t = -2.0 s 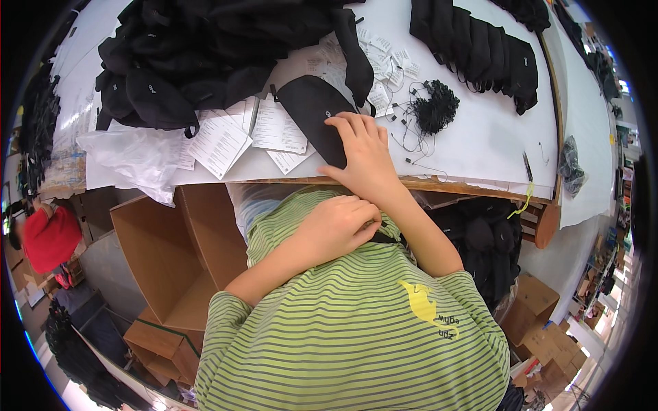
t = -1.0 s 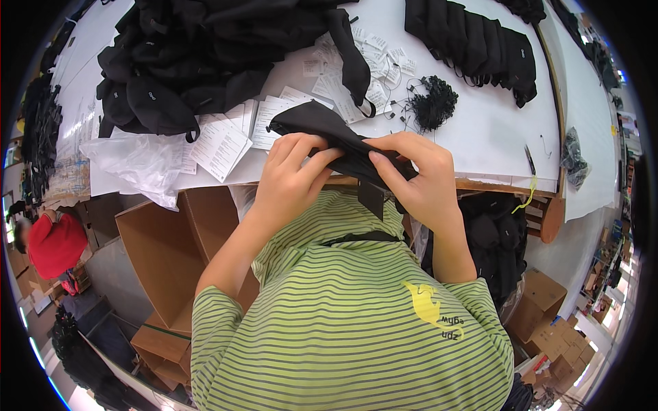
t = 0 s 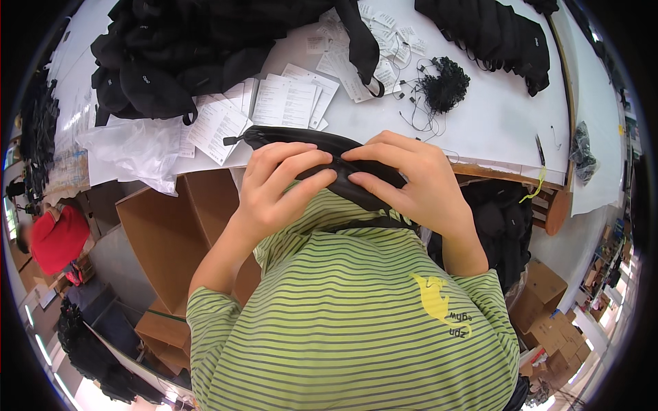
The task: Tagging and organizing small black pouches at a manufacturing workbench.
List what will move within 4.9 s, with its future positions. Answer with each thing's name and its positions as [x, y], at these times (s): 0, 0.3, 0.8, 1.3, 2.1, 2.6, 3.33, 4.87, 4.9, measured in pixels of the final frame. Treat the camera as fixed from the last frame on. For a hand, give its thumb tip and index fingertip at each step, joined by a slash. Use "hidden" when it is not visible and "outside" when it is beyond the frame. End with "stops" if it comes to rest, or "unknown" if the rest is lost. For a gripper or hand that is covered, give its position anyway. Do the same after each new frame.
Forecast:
black zip pouch: [324, 159] [324, 163] [320, 184] [331, 212] [301, 188] [324, 178] [352, 191] [370, 132] [371, 123]
dark hang tag with string: hidden hidden hidden [370, 179] [445, 133] [408, 97] [406, 95] hidden hidden
left hand: [317, 178]/[325, 171] [319, 180]/[325, 172] [302, 185]/[319, 187] [297, 234]/[298, 217] [279, 202]/[276, 192] [311, 210]/[306, 196] [338, 221]/[335, 204] [317, 48]/[315, 36] [317, 46]/[315, 35]
right hand: [360, 177]/[353, 158] [359, 177]/[351, 167] [349, 188]/[338, 178] [389, 224]/[365, 193] [439, 144]/[440, 134] [418, 85]/[400, 93] [416, 87]/[405, 98] [393, 162]/[409, 155] [394, 155]/[410, 148]

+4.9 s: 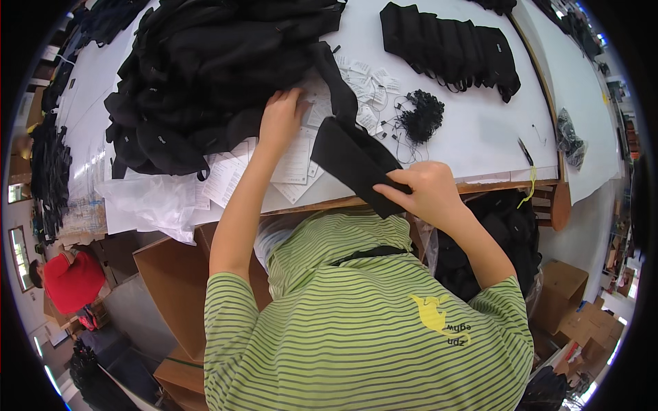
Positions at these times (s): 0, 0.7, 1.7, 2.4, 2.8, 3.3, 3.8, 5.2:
black zip pouch: [358, 164] [319, 140] [282, 142] [327, 168] [332, 173] [282, 157] [309, 140] [504, 45]
left hand: [304, 102]/[301, 92] [300, 150]/[282, 125] [270, 148]/[274, 135] [324, 166]/[326, 156] [330, 163]/[332, 157] [268, 139]/[285, 133] [294, 152]/[301, 138] [276, 177]/[269, 163]
right hand: [382, 189]/[395, 180] [358, 174]/[364, 162] [372, 160]/[374, 138] [370, 124]/[352, 121] [362, 129]/[370, 124] [332, 209]/[335, 201] [343, 176]/[344, 150] [522, 80]/[515, 77]

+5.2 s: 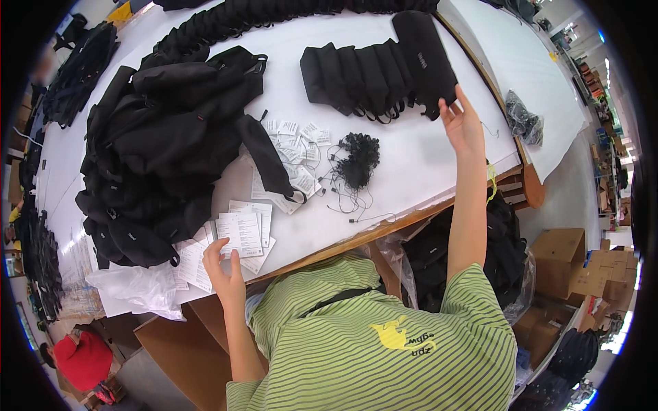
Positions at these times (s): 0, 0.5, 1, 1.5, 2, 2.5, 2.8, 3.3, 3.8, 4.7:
dark folded hang tag: [241, 233] [241, 233] [241, 233] [241, 233] [245, 229] [253, 236] [260, 244] [275, 256] [302, 271] [307, 228]
black tag string fastener: hidden hidden hidden [334, 138] [300, 127] [283, 187] [274, 225] [282, 233] [301, 251] [319, 227]
left hand: [236, 252]/[227, 240] [241, 255]/[225, 236] [247, 243]/[217, 228] [246, 239]/[215, 225] [240, 237]/[220, 231] [264, 239]/[241, 225] [272, 242]/[261, 234] [280, 249]/[272, 236] [296, 254]/[298, 254] [288, 212]/[283, 208]
right hand: [454, 87]/[447, 84] [422, 91]/[431, 83] [327, 154]/[331, 147] [327, 137]/[332, 136] [302, 124]/[307, 123] [288, 183]/[289, 187] [278, 226]/[283, 225] [285, 235]/[286, 227] [306, 256]/[308, 249] [322, 231]/[325, 230]

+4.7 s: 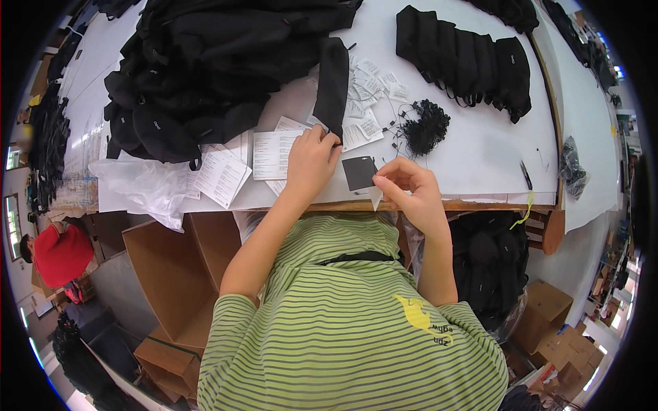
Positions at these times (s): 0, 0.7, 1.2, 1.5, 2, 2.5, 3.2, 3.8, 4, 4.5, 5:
black zip pouch: [331, 88] [327, 120] [324, 128] [322, 130] [319, 131] [319, 130] [317, 130] [317, 131] [320, 130] [330, 133] [334, 136]
dark folded hang tag: [359, 173] [339, 187] [326, 197] [334, 190] [352, 176] [349, 181] [346, 180] [354, 165] [364, 163] [375, 185] [386, 154]
black tag string fastener: [375, 175] [353, 164] [342, 181] [340, 185] [349, 180] [344, 179] [342, 180] [345, 184] [342, 187] [378, 191] [405, 172]
left hand: [338, 150]/[335, 144] [332, 174]/[326, 163] [325, 188]/[323, 181] [328, 185]/[328, 180] [324, 187]/[324, 187] [338, 184]/[335, 183] [334, 183]/[330, 179] [340, 185]/[335, 180] [340, 188]/[336, 183] [333, 140]/[358, 138] [311, 127]/[314, 117]
right hand: [377, 180]/[380, 180] [350, 173]/[350, 168] [341, 188]/[340, 184] [342, 194]/[342, 185] [371, 180]/[372, 170] [350, 174]/[350, 182] [347, 172]/[349, 178] [347, 179]/[351, 183] [344, 183]/[348, 188] [386, 179]/[388, 185] [423, 161]/[419, 172]

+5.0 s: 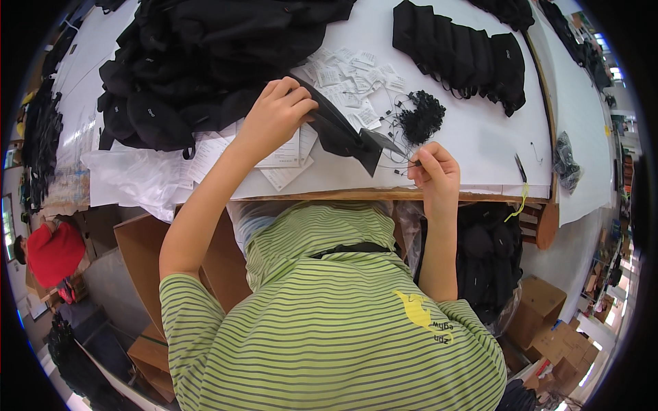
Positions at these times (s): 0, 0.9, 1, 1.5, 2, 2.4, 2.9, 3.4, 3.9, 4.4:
black zip pouch: [331, 125] [372, 99] [374, 125] [328, 234] [294, 199] [293, 198] [313, 207] [351, 192] [340, 201] [358, 168]
dark folded hang tag: [383, 142] [426, 114] [405, 93] [402, 136] [399, 174] [418, 132] [392, 130] [360, 147] hidden hidden
black tag string fastener: [403, 160] hidden hidden hidden [365, 150] [372, 138] hidden hidden hidden hidden
left hand: [308, 116]/[311, 106] [333, 92]/[337, 82] [333, 122]/[337, 108] [297, 244]/[301, 233] [280, 206]/[279, 195] [276, 209]/[274, 198] [298, 223]/[296, 208] [330, 206]/[324, 194] [353, 137]/[350, 124] [342, 94]/[339, 87]
right hand: [421, 149]/[417, 160] [417, 156]/[450, 124] [408, 152]/[441, 113] [344, 228]/[322, 210] [413, 156]/[383, 163] [416, 143]/[413, 139] [403, 118]/[392, 127] [364, 153]/[371, 161] [364, 221]/[373, 207] [384, 192]/[392, 182]

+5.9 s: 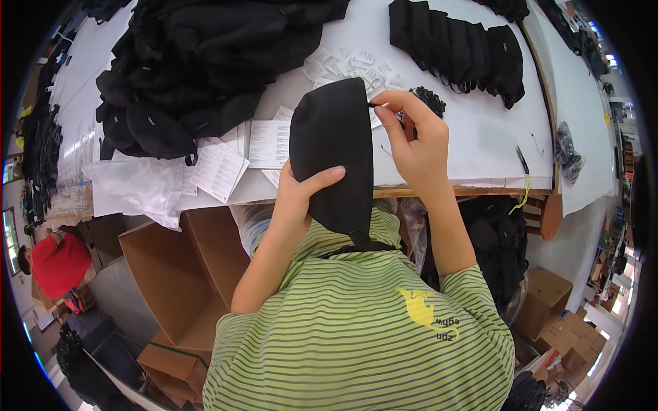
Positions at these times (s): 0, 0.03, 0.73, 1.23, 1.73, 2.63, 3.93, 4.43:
black zip pouch: [334, 156] [332, 155] [291, 140] [282, 142] [284, 136] [301, 152] [280, 143] [308, 139]
left hand: [341, 168]/[332, 145] [339, 166]/[330, 143] [285, 140]/[296, 129] [269, 137]/[286, 130] [283, 139]/[287, 126] [298, 159]/[303, 137] [262, 135]/[282, 130] [280, 155]/[260, 129]
right hand: [378, 114]/[376, 104] [378, 113]/[376, 106] [340, 181]/[342, 175] [339, 195]/[343, 188] [341, 190]/[342, 183] [334, 179]/[331, 170] [330, 205]/[323, 194] [356, 165]/[356, 140]

